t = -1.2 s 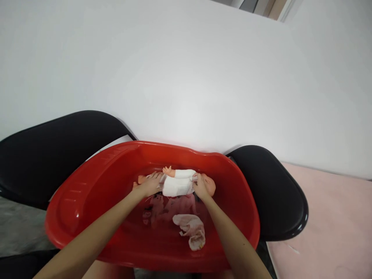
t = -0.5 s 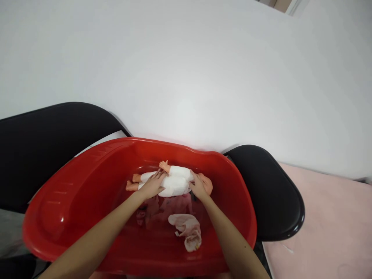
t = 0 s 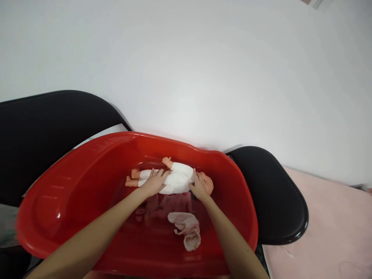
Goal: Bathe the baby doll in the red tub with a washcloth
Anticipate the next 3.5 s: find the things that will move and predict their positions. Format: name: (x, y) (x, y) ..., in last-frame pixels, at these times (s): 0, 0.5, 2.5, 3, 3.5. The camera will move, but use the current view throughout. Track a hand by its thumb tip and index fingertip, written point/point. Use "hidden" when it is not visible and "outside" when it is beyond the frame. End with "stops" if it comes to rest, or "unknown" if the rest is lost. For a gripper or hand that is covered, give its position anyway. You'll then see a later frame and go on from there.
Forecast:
white washcloth: (187, 228) (187, 228) (204, 192) (207, 194) (209, 196)
right hand: (190, 185)/(193, 169) (190, 184)/(198, 170) (200, 193)/(206, 181) unknown

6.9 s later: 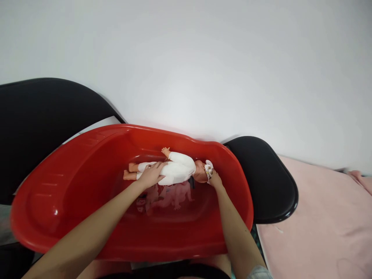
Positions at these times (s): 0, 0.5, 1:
white washcloth: (209, 170) (200, 172) (191, 173)

